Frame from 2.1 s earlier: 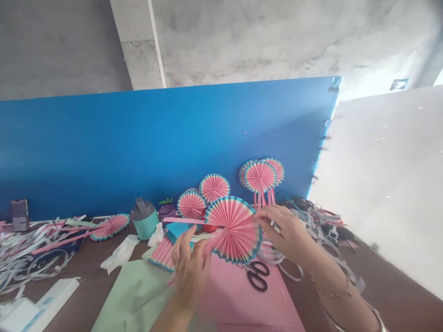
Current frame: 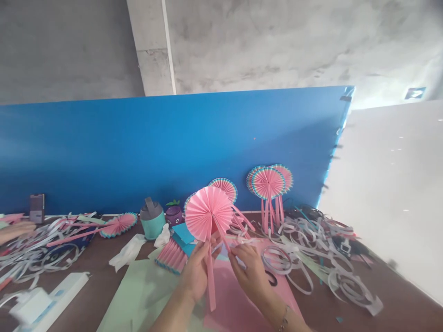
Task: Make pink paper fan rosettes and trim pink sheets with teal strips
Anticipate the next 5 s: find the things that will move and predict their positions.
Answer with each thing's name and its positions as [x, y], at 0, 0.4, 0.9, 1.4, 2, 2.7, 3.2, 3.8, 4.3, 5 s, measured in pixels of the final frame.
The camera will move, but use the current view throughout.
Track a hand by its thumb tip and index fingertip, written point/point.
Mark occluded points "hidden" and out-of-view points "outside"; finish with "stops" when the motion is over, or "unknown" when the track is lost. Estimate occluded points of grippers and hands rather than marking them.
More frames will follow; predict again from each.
pink paper fan with teal edge: [210, 215] [216, 218] [208, 221] [211, 217] [211, 221] [207, 222] [229, 240] [231, 257] [229, 257] [227, 255]
left hand: [210, 240]/[214, 242] [213, 245]/[217, 241] [217, 249]/[214, 251] [217, 246]/[225, 251] [216, 247]/[213, 250] [214, 245]/[211, 251] [214, 257]/[209, 261] [210, 265]/[205, 268] [207, 265]/[201, 269] [205, 266]/[201, 267]
right hand: [233, 253]/[228, 257] [223, 268]/[218, 275] [218, 270]/[216, 274] [221, 265]/[214, 270] [220, 276]/[216, 282] [214, 273]/[215, 290] [259, 231]/[259, 223] [253, 258]/[251, 243] [252, 255]/[241, 248] [251, 243]/[244, 248]

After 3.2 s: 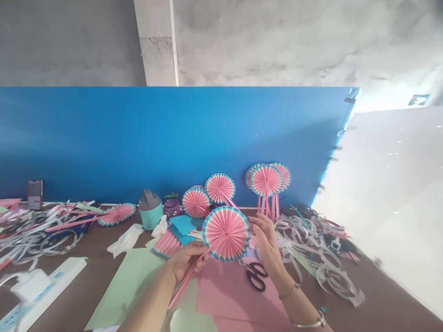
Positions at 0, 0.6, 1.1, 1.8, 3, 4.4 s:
pink paper fan with teal edge: [226, 233] [227, 249] [224, 249] [223, 247] [217, 233] [205, 212]
left hand: [210, 249]/[205, 252] [206, 256]/[201, 258] [203, 255]/[197, 259] [201, 256]/[197, 257] [201, 247]/[198, 247] [210, 234]/[206, 243]
right hand: [255, 226]/[255, 218] [247, 251]/[246, 236] [247, 248]/[237, 241] [247, 236]/[239, 242] [253, 230]/[246, 228] [214, 263]/[214, 276]

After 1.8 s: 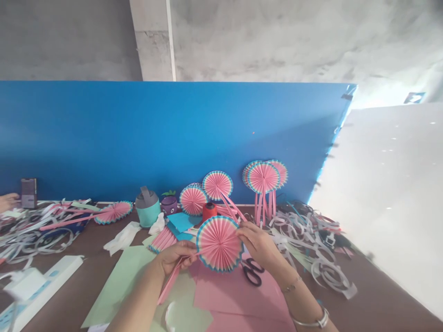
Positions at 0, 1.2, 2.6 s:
pink paper fan with teal edge: [219, 243] [214, 229] [201, 209]
left hand: [198, 253]/[194, 254] [197, 243]/[194, 243] [206, 231]/[203, 240]
right hand: [243, 233]/[236, 238] [250, 226]/[243, 224] [210, 259]/[211, 272]

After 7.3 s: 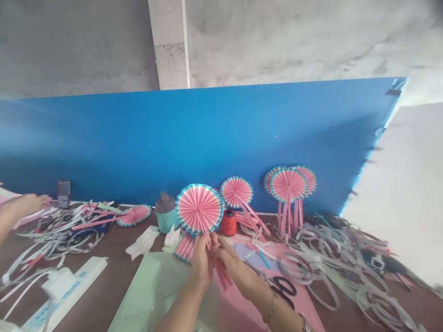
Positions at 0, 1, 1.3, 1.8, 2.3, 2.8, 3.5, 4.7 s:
pink paper fan with teal edge: [199, 209] [243, 233] [230, 223] [218, 218] [205, 218] [188, 215] [195, 212] [176, 222]
black-handled scissors: [278, 287] [278, 287] [278, 287] [278, 287] [278, 287] [278, 287] [278, 287] [269, 279]
left hand: [211, 230]/[212, 243] [240, 255]/[241, 266] [232, 248]/[233, 255] [225, 244]/[227, 252] [223, 240]/[219, 245] [208, 229]/[204, 235] [209, 231]/[207, 235] [203, 228]/[204, 224]
right hand: [213, 245]/[207, 238] [256, 244]/[249, 244] [238, 256]/[236, 253] [232, 271]/[233, 274] [232, 271]/[234, 289] [238, 278]/[236, 289] [226, 279]/[231, 296] [282, 287]/[273, 279]

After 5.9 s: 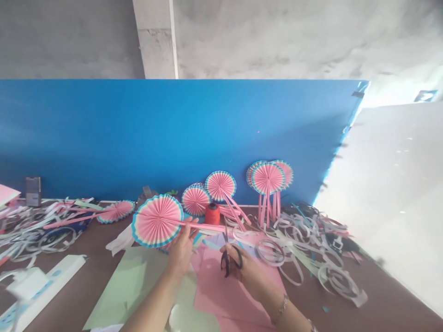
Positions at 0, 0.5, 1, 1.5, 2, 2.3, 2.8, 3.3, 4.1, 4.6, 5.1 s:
pink paper fan with teal edge: [159, 220] [161, 221] [161, 222] [163, 222] [161, 222] [169, 211] [185, 204] [189, 208] [203, 206] [230, 224] [230, 225]
black-handled scissors: [229, 252] [230, 250] [231, 251] [232, 251] [233, 251] [230, 257] [230, 264] [232, 268] stops
left hand: [188, 222]/[191, 219] [190, 224]/[192, 221] [191, 225]/[193, 221] [191, 225]/[194, 221] [190, 224]/[192, 220] [191, 225]/[192, 222] [198, 229]/[200, 226] [204, 234]/[206, 233] [200, 229]/[203, 237] [216, 247]/[219, 256] [215, 249]/[215, 257]
right hand: [226, 245]/[223, 255] [226, 244]/[227, 256] [225, 245]/[230, 258] [225, 243]/[229, 257] [224, 247]/[230, 257] [235, 261]/[233, 257] [237, 273]/[232, 256] [219, 267]/[216, 272] [226, 246]/[222, 253] [243, 235]/[244, 242] [248, 233]/[245, 241]

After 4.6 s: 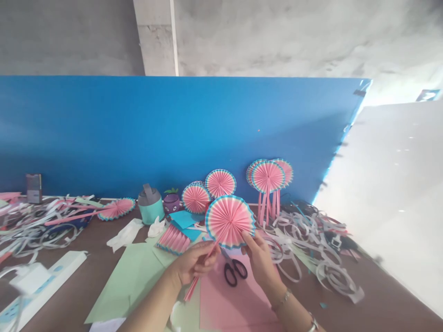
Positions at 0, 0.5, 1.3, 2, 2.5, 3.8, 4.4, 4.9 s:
pink paper fan with teal edge: [230, 221] [229, 222] [234, 230] [229, 227] [231, 231] [216, 214] [201, 201] [195, 209]
left hand: [215, 244]/[218, 253] [215, 246]/[215, 254] [215, 248]/[215, 254] [214, 251]/[211, 247] [214, 252]/[210, 251] [212, 243]/[213, 242] [205, 235]/[207, 232] [209, 246]/[215, 242]
right hand: [243, 233]/[243, 240] [247, 230]/[245, 239] [253, 225]/[248, 231] [250, 228]/[249, 219] [253, 227]/[254, 220] [253, 223]/[244, 225] [209, 272]/[202, 265] [206, 259]/[203, 265]

